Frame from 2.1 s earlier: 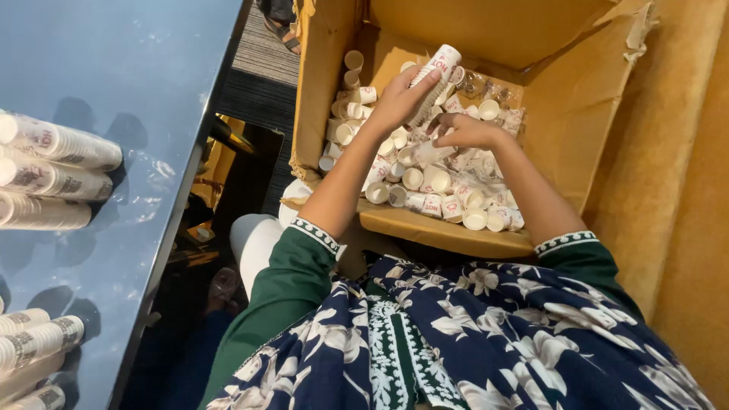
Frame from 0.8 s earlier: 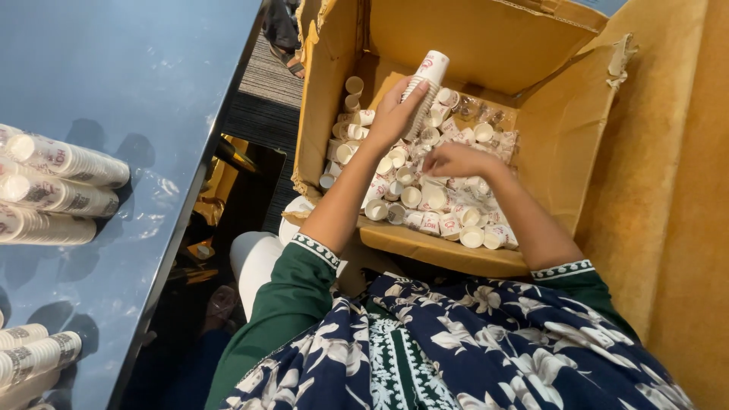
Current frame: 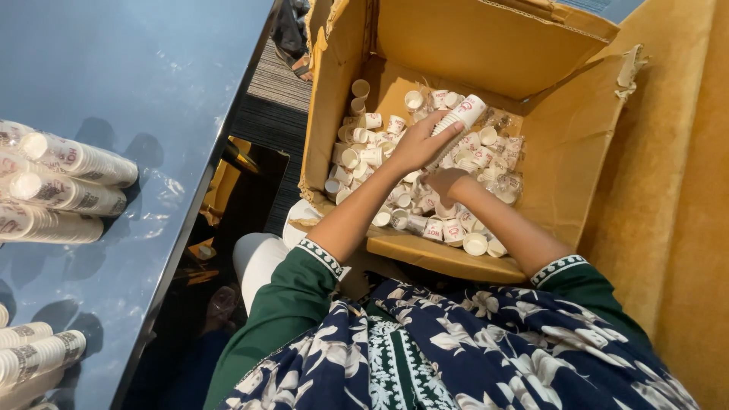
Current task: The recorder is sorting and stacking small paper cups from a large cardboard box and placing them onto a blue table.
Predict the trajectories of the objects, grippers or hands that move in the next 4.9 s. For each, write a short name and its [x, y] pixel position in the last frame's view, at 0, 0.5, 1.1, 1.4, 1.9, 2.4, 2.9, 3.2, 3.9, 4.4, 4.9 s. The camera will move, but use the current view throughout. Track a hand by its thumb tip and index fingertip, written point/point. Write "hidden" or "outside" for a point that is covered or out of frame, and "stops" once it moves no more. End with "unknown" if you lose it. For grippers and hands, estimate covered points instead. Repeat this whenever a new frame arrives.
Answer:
tall stack of paper cups: [453, 125] [458, 138] [458, 133] [448, 114] [434, 108] [448, 125] [445, 120] [445, 125] [445, 131] [434, 113] [423, 105]
white paper cup with red print: hidden hidden hidden hidden [476, 111] [473, 94] [464, 96] [463, 103] hidden hidden hidden
white paper cup with red print: hidden hidden hidden hidden hidden hidden hidden hidden [466, 107] [445, 80] hidden
left hand: [458, 126]/[455, 117] [463, 136]/[460, 122] [462, 129]/[462, 121] [449, 106]/[456, 104] [433, 99]/[441, 95] [451, 121]/[451, 114] [447, 114]/[448, 103] [449, 119]/[453, 108] [450, 126]/[449, 107] [436, 104]/[433, 91] [423, 96]/[424, 84]
right hand: [451, 206]/[423, 182] [414, 217]/[412, 200] [430, 181]/[427, 162] [441, 148]/[435, 129] [468, 118]/[473, 104] [486, 96]/[480, 88] [436, 156]/[449, 140] [455, 138]/[452, 128] [475, 125]/[503, 69] [432, 172]/[428, 152] [468, 121]/[472, 111]

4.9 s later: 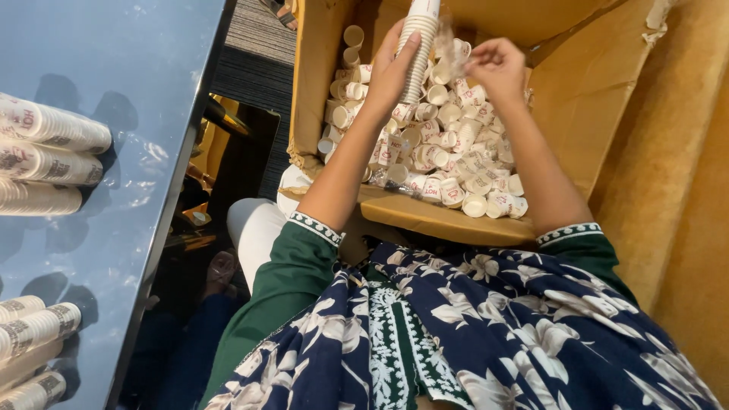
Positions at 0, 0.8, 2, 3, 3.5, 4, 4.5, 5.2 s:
tall stack of paper cups: [417, 46] [423, 45] [414, 45] [443, 63] [443, 68] [434, 69] [421, 57] [438, 43]
clear plastic sleeve: [448, 48] [539, 27] [501, 32] [474, 60] [466, 37] [462, 30] [429, 35] [433, 29]
left hand: [417, 34]/[418, 20] [405, 26]/[430, 45] [397, 19]/[425, 39] [436, 49]/[444, 69] [442, 59]/[440, 78] [436, 61]/[422, 84] [415, 43]/[423, 65] [433, 58]/[421, 53]
right hand: [469, 64]/[473, 52] [614, 2]/[599, 5] [544, 23]/[548, 8] [478, 49]/[478, 50] [494, 41]/[491, 38] [475, 57]/[472, 47] [413, 112]/[436, 51] [460, 62]/[462, 41]

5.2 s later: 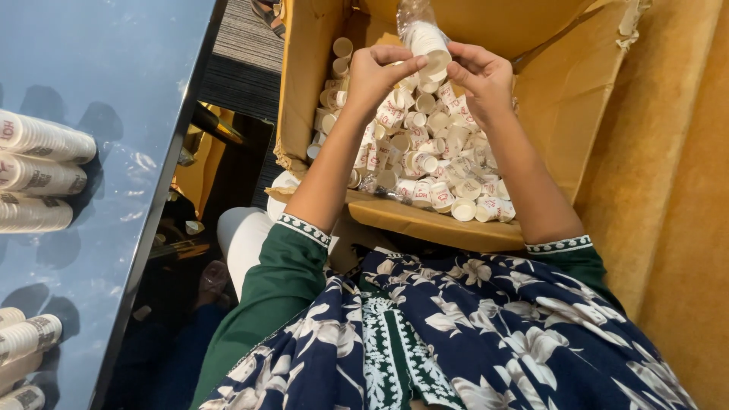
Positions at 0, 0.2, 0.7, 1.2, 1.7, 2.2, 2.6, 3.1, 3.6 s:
tall stack of paper cups: [427, 48] [428, 61] [433, 65] [424, 97] [426, 76] [429, 79] [430, 72] [428, 79] outside
clear plastic sleeve: [421, 34] [427, 62] [434, 65] [425, 92] [422, 71] [429, 79] [430, 72] [428, 79] outside
left hand: [422, 62]/[411, 57] [417, 60]/[402, 61] [413, 57]/[406, 39] [435, 94]/[430, 71] [408, 46]/[407, 56] [401, 74]/[407, 69] [415, 72]/[414, 52] [400, 34]/[385, 41] [371, 28]/[332, 3]
right hand: [449, 66]/[450, 46] [446, 69]/[451, 59] [463, 64]/[460, 44] [445, 78]/[447, 68] [418, 116]/[428, 59] [432, 104]/[433, 62] [429, 107]/[436, 58] [443, 87]/[424, 60] [404, 157]/[391, 124]

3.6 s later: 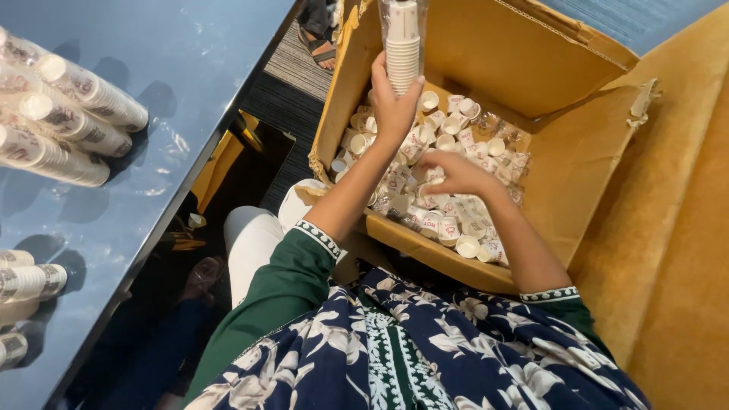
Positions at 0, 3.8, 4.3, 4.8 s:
right hand: [424, 194]/[417, 162] [413, 218]/[392, 183] stops

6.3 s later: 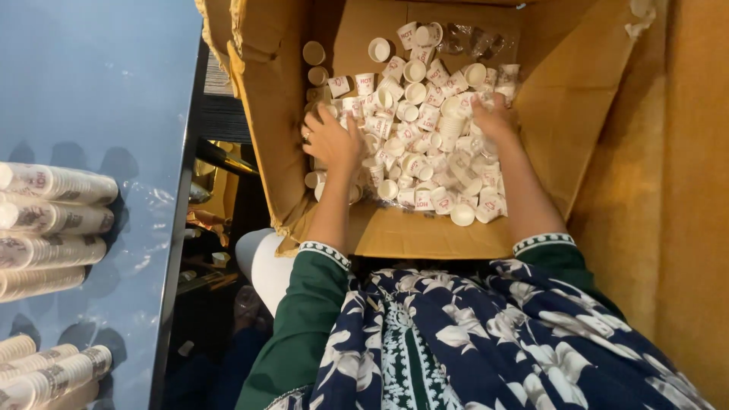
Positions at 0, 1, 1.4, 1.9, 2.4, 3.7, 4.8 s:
short stack of paper cups: hidden hidden hidden hidden [400, 158] [408, 142] [370, 119]
left hand: [352, 116]/[325, 102] [349, 136]/[340, 138] [348, 134]/[339, 136] [352, 133]/[343, 134] [351, 127]/[345, 129] [417, 150]/[400, 131] [375, 130]/[368, 105]
right hand: [468, 98]/[489, 96] [387, 133]/[385, 120] [386, 163]/[378, 146] [448, 192]/[450, 178] [398, 176]/[396, 149] [429, 152]/[428, 126] [419, 117]/[419, 92]

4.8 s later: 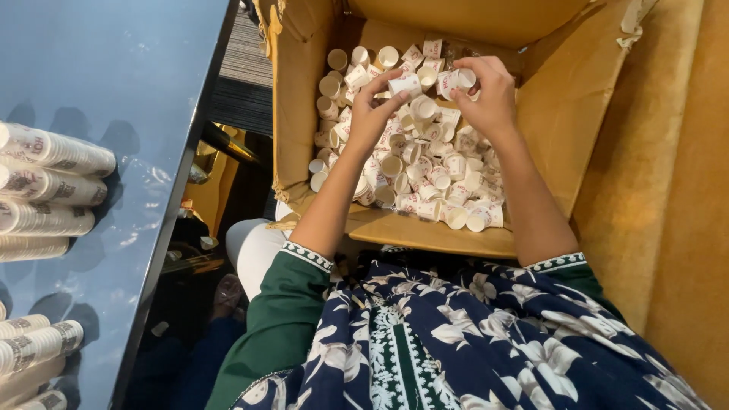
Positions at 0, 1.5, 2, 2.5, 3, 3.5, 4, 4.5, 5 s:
short stack of paper cups: [404, 85] [412, 83] [398, 72] [409, 86] [398, 77] [404, 80] [409, 88] [386, 77] [371, 69]
white paper cup with red print: [457, 81] [425, 72] [406, 61] hidden hidden hidden hidden hidden hidden
white paper cup with red print: hidden hidden hidden [431, 66] [408, 67] [414, 71] hidden hidden hidden
white paper cup with red print: hidden hidden hidden hidden hidden hidden [431, 60] [406, 76] hidden
left hand: [408, 97]/[404, 73] [405, 93]/[404, 76] [394, 81]/[392, 69] [405, 92]/[404, 79] [396, 81]/[394, 72] [400, 83]/[398, 74] [404, 90]/[406, 81] [392, 73]/[385, 64] [385, 64]/[374, 57]
right hand: [453, 90]/[458, 64] [429, 79]/[435, 63] [396, 164]/[391, 149] [438, 71]/[442, 71] [424, 105]/[417, 97] [431, 137]/[419, 124] [433, 74]/[445, 74] [418, 94]/[416, 79] [396, 169]/[395, 154]

